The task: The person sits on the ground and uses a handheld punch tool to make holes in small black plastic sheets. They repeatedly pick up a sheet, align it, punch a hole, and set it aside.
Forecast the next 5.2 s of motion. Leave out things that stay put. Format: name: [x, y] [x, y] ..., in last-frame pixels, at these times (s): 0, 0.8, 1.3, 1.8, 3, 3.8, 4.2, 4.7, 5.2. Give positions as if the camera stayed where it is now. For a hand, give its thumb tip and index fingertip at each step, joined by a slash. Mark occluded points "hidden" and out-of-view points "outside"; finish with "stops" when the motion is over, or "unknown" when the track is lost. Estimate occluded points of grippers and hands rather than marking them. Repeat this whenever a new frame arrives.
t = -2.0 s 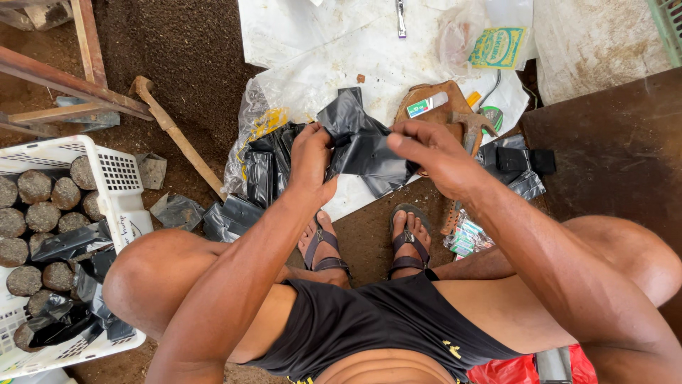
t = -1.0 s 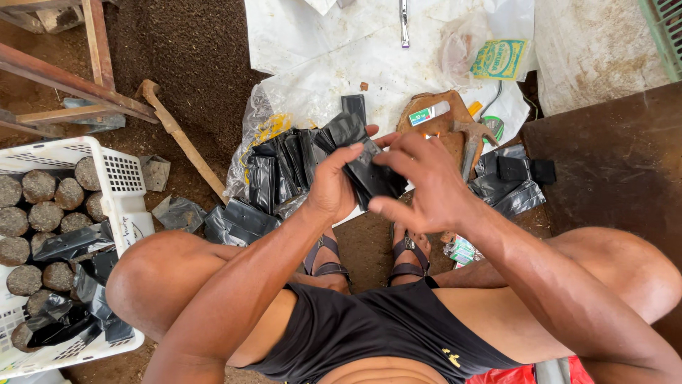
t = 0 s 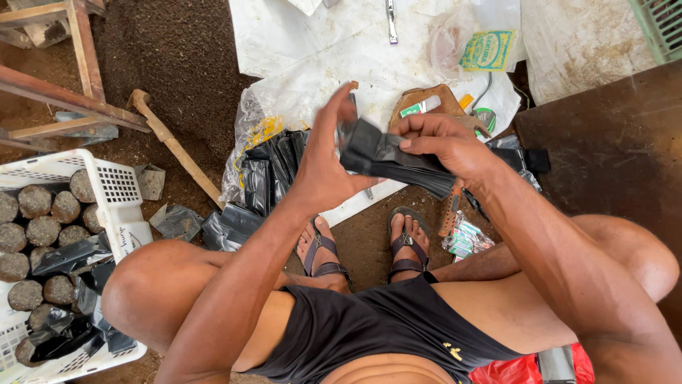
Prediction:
stack of small black plastic sheets: [392, 158] [357, 128] [342, 130] [367, 130] [341, 124] [363, 139] [339, 125] [344, 125] [355, 125]
small lime-green and metal stapler-like punch: hidden hidden [400, 149] hidden hidden hidden [403, 146] [414, 142] [429, 135]
left hand: [385, 178]/[351, 91] [362, 144]/[360, 128] [334, 127]/[288, 85] [363, 150]/[371, 126] [351, 136]/[353, 108] [366, 140]/[376, 144] [324, 115]/[341, 129] [343, 126]/[354, 126] [358, 130]/[369, 133]
right hand: [405, 145]/[392, 139] [377, 155]/[373, 150] [357, 170]/[365, 150] [389, 152]/[383, 147] [384, 160]/[372, 115] [403, 124]/[392, 92] [401, 157]/[410, 146] [395, 152]/[411, 122] [392, 155]/[411, 148]

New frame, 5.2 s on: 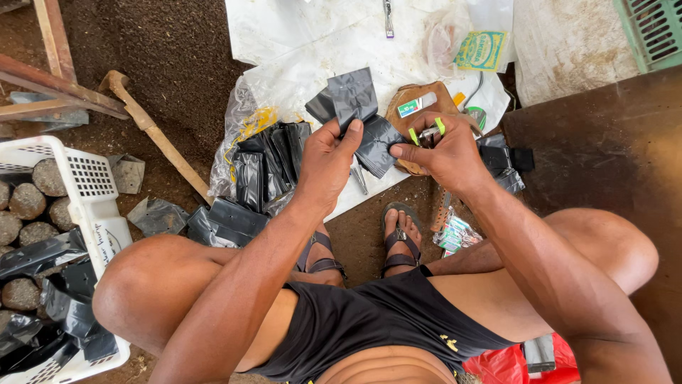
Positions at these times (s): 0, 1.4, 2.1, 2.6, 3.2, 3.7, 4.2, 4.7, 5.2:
stack of small black plastic sheets: [355, 119] [330, 106] [355, 114] [355, 116] [359, 117] [363, 120] [356, 118] [361, 120] [367, 120]
small lime-green and metal stapler-like punch: [427, 132] [394, 172] [396, 178] [401, 173] [399, 176] [397, 177] [410, 164] [412, 166] [449, 137]
left hand: [358, 125]/[368, 128] [333, 110]/[347, 119] [357, 120]/[368, 124] [355, 121]/[367, 125] [359, 122]/[372, 128] [363, 125]/[374, 132] [360, 124]/[371, 130] [365, 127]/[374, 134] [381, 151]/[381, 133]
right hand: [391, 151]/[410, 145] [405, 160]/[380, 151] [399, 168]/[386, 164] [403, 159]/[386, 160] [398, 165]/[385, 161] [394, 166]/[384, 162] [413, 151]/[399, 147] [409, 151]/[404, 152] [413, 147]/[408, 132]

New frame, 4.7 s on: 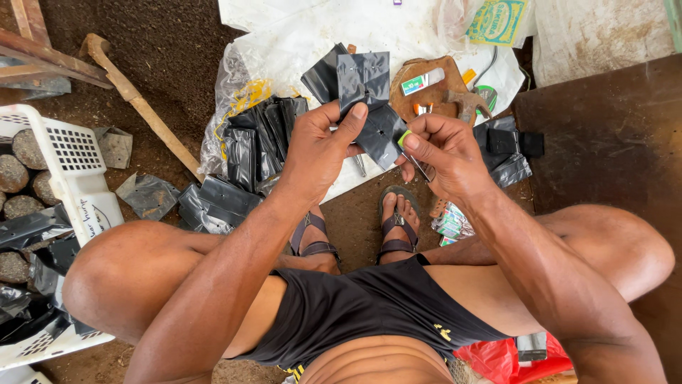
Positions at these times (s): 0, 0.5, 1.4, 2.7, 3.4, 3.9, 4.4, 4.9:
small lime-green and metal stapler-like punch: [413, 153] [456, 123] [446, 125] [396, 163] [412, 149] [411, 146] [437, 127] [444, 125]
left hand: [363, 109]/[373, 116] [379, 137]/[381, 116] [359, 108]/[370, 117] [360, 104]/[370, 109] [356, 104]/[366, 110] [359, 108]/[371, 111] [357, 109]/[369, 121] [363, 111]/[372, 119]
right hand: [410, 137]/[405, 138] [415, 134]/[410, 117] [408, 132]/[411, 138] [396, 155]/[386, 153] [416, 138]/[400, 128] [412, 139]/[402, 138] [397, 145]/[403, 124] [407, 123]/[414, 129]

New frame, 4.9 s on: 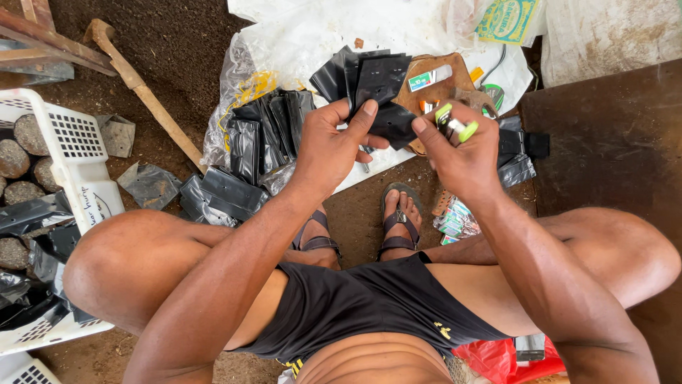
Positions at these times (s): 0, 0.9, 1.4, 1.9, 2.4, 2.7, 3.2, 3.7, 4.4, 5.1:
stack of small black plastic sheets: [370, 94] [359, 88] [367, 92] [369, 94] [371, 95] [366, 95] [368, 97] [374, 100] [359, 89] [345, 76]
small lime-green and metal stapler-like punch: [455, 125] [403, 162] [407, 161] [405, 162] [406, 160] [418, 151] [416, 150] [463, 128] [444, 134] [404, 140]
left hand: [373, 108]/[381, 116] [360, 94]/[371, 100] [371, 101]/[382, 101] [373, 102]/[384, 105] [375, 105]/[384, 111] [370, 102]/[377, 110] [372, 104]/[380, 111] [392, 138]/[387, 121] [367, 100]/[377, 109] [350, 82]/[359, 89]
right hand: [417, 122]/[424, 128] [408, 153]/[389, 147] [405, 152]/[393, 151] [401, 154]/[390, 150] [403, 150]/[391, 148] [425, 138]/[406, 135] [414, 139]/[404, 138] [421, 137]/[419, 129] [412, 120]/[418, 114] [415, 128]/[392, 131]

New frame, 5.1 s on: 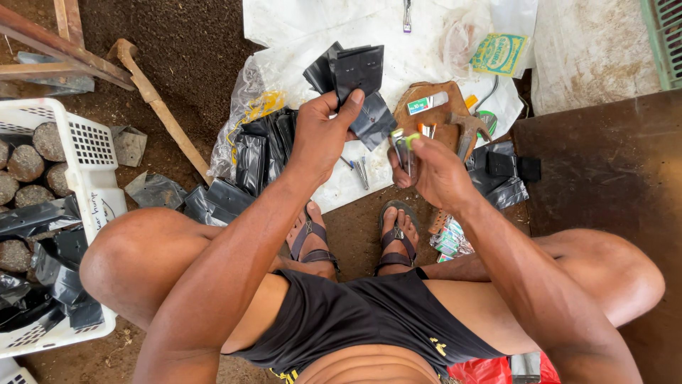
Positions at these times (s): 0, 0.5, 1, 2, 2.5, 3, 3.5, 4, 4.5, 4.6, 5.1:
stack of small black plastic sheets: [354, 91] [362, 97] [367, 99] [366, 102] [368, 104] [374, 114] [365, 110] [364, 114] [361, 110] stops
small lime-green and metal stapler-like punch: [406, 150] [398, 164] [399, 161] [413, 152] [412, 152] [450, 123] [425, 135] [424, 135] [424, 142] stops
left hand: [359, 96]/[367, 103] [366, 101]/[375, 109] [372, 104]/[380, 112] [370, 107]/[377, 112] [373, 110]/[380, 114] [383, 130]/[386, 134] [365, 109]/[372, 123] [370, 119]/[376, 120] [363, 109]/[323, 48] [364, 107]/[335, 48] [366, 99]/[371, 75]
right hand: [416, 140]/[395, 142] [399, 156]/[387, 151] [397, 153]/[389, 152] [413, 142]/[403, 140] [408, 142]/[402, 142] [414, 138]/[410, 118] [398, 142]/[406, 140] [400, 139]/[409, 140] [397, 141]/[405, 142] [397, 142]/[403, 141] [394, 147]/[400, 146]

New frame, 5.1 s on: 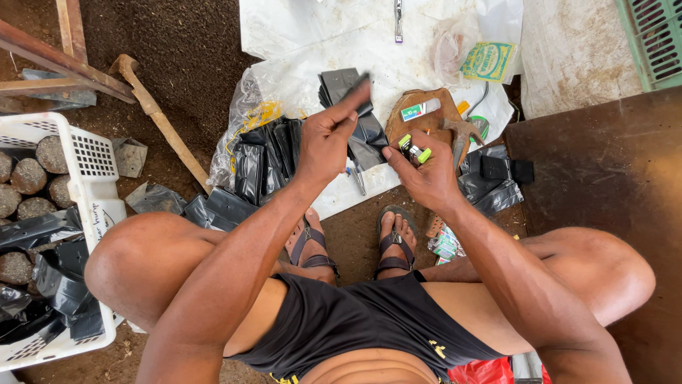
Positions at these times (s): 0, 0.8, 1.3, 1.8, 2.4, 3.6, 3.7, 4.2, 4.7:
stack of small black plastic sheets: [354, 117] [370, 112] [368, 103] [352, 102] [354, 101] [364, 110] [363, 110] [367, 113] [360, 110]
small lime-green and metal stapler-like punch: [415, 149] [447, 136] [443, 137] [394, 168] [400, 163] [398, 161] [398, 161] [397, 163] [413, 153]
left hand: [360, 107]/[363, 84] [371, 148]/[385, 103] [376, 123]/[388, 107] [361, 114]/[369, 96] [366, 117]/[376, 100] [375, 124]/[384, 107] stops
right hand: [387, 152]/[394, 152] [420, 132]/[424, 135] [414, 135]/[417, 141] [406, 151]/[384, 149] [407, 146]/[389, 148] [398, 149]/[388, 150] [398, 149]/[388, 151] [395, 151]/[389, 150] [413, 139]/[406, 145]

